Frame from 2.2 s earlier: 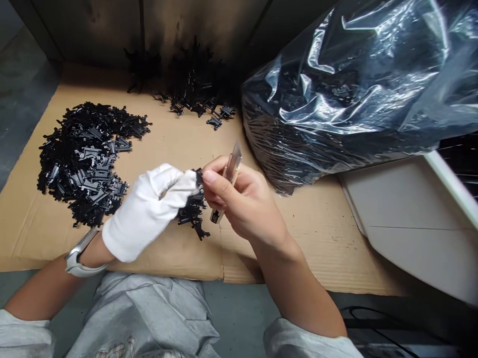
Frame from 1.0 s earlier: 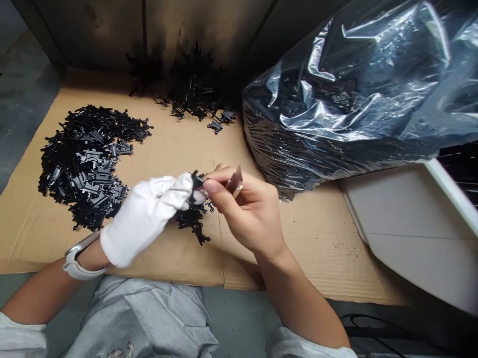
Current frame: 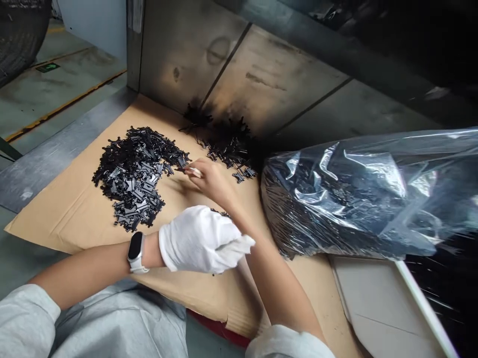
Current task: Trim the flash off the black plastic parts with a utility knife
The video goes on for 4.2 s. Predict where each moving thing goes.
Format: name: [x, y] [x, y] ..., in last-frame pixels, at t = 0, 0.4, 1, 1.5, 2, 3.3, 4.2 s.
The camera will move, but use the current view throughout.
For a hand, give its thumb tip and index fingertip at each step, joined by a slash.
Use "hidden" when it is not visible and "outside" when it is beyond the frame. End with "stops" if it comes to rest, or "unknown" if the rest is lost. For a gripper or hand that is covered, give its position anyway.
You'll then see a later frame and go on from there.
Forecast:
utility knife: [194, 172] [245, 227] [234, 231] [241, 238] [246, 239] [254, 235] [225, 197]
small black plastic part: [183, 169] [214, 219] [215, 219] [225, 228] [225, 230] [238, 225] hidden
left hand: [247, 239]/[228, 244] [228, 210]/[224, 226] [218, 225]/[221, 208] [229, 219]/[223, 227] [230, 221]/[218, 234] [238, 220]/[233, 226] [255, 294]/[222, 280]
right hand: [189, 173]/[185, 176] [239, 218]/[216, 211] [235, 234]/[227, 203] [237, 239]/[228, 210] [242, 245]/[233, 212] [259, 236]/[240, 216] [221, 200]/[213, 198]

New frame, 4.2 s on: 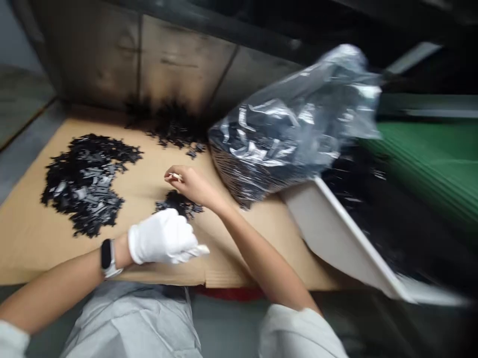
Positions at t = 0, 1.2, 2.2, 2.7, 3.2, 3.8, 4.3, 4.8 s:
utility knife: [176, 177] [161, 182] [161, 182] [161, 182] [161, 182] [157, 184] [133, 149] [141, 149]
bunch of black molded parts on sprues: hidden hidden [473, 216] [414, 127] [214, 117] [138, 114] stops
left hand: [203, 245]/[182, 247] [187, 229]/[177, 242] [184, 230]/[171, 242] [191, 228]/[176, 241] [193, 218]/[177, 227] [190, 221]/[179, 228] [190, 217]/[178, 222] [184, 208]/[174, 216]
right hand: [172, 181]/[165, 181] [326, 177]/[377, 163] [418, 219]/[457, 199] [361, 142]/[429, 98] unknown

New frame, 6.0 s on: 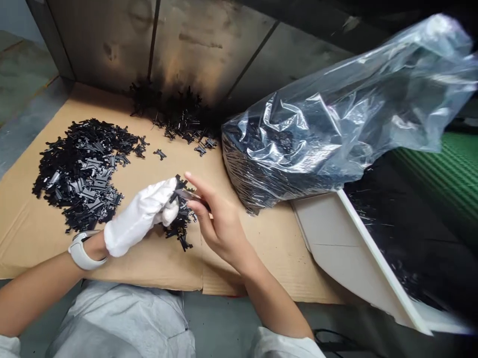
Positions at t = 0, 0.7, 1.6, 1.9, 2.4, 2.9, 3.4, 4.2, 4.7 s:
utility knife: [196, 199] [194, 212] [219, 211] [213, 204] [216, 201] [204, 205] [200, 179] [183, 163] [190, 201]
small black plastic part: [178, 191] [182, 209] [186, 208] [183, 210] [192, 205] [186, 199] hidden hidden hidden
left hand: [177, 182]/[167, 209] [179, 204]/[173, 236] [190, 203]/[182, 243] [191, 195]/[171, 233] [188, 205]/[177, 216] [183, 200]/[174, 212] [182, 206]/[169, 211] [158, 170]/[163, 182] unknown
right hand: [192, 201]/[184, 175] [189, 218]/[175, 183] [193, 221]/[180, 188] [191, 207]/[180, 203] [195, 204]/[195, 214] [200, 208]/[182, 193] [181, 178]/[181, 178] [155, 168]/[170, 169] [191, 201]/[176, 186]

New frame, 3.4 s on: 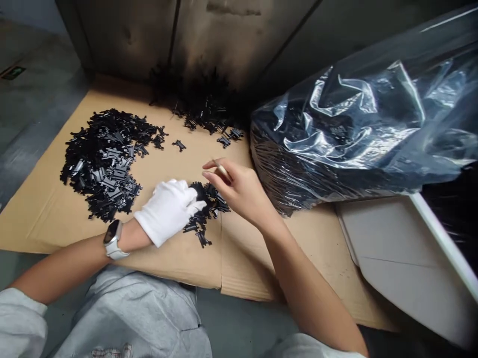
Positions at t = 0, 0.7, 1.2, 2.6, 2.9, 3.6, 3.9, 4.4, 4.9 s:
utility knife: [222, 171] [207, 153] [213, 194] [209, 211] [211, 212] [233, 197] [231, 195] [236, 196] [220, 192]
small black plastic part: hidden [182, 149] hidden hidden [194, 208] [202, 203] [202, 203] [205, 197] [199, 188]
left hand: [200, 200]/[186, 204] [176, 160]/[181, 174] unknown
right hand: [200, 170]/[200, 170] [173, 159]/[188, 160] [213, 195]/[196, 177] [199, 215]/[189, 188] [210, 220]/[194, 188] [203, 202]/[198, 196] [207, 199]/[196, 193] [202, 192]/[210, 202] [217, 197]/[205, 179]

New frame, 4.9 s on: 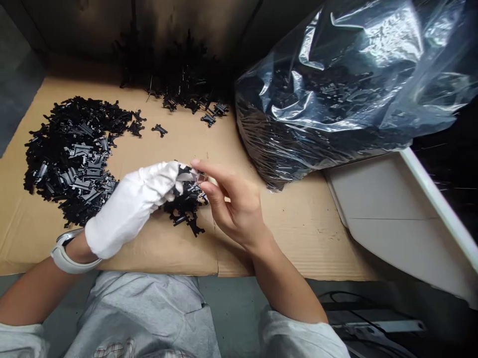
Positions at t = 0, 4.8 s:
utility knife: [203, 179] outside
right hand: [201, 186]/[184, 167] outside/[118, 343]

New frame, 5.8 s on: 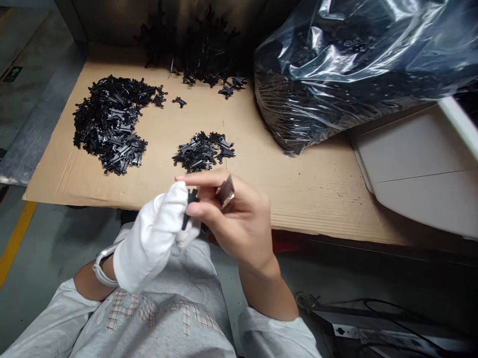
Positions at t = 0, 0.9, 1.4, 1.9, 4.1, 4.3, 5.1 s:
utility knife: [226, 193] [212, 173] [220, 163] [228, 165] [179, 231] [182, 233] [179, 236]
small black plastic part: [190, 206] [183, 189] hidden hidden hidden hidden hidden
right hand: [183, 211]/[174, 181] [186, 172]/[192, 187] [202, 163]/[212, 173] [207, 163]/[214, 174] [175, 227]/[161, 227] stops

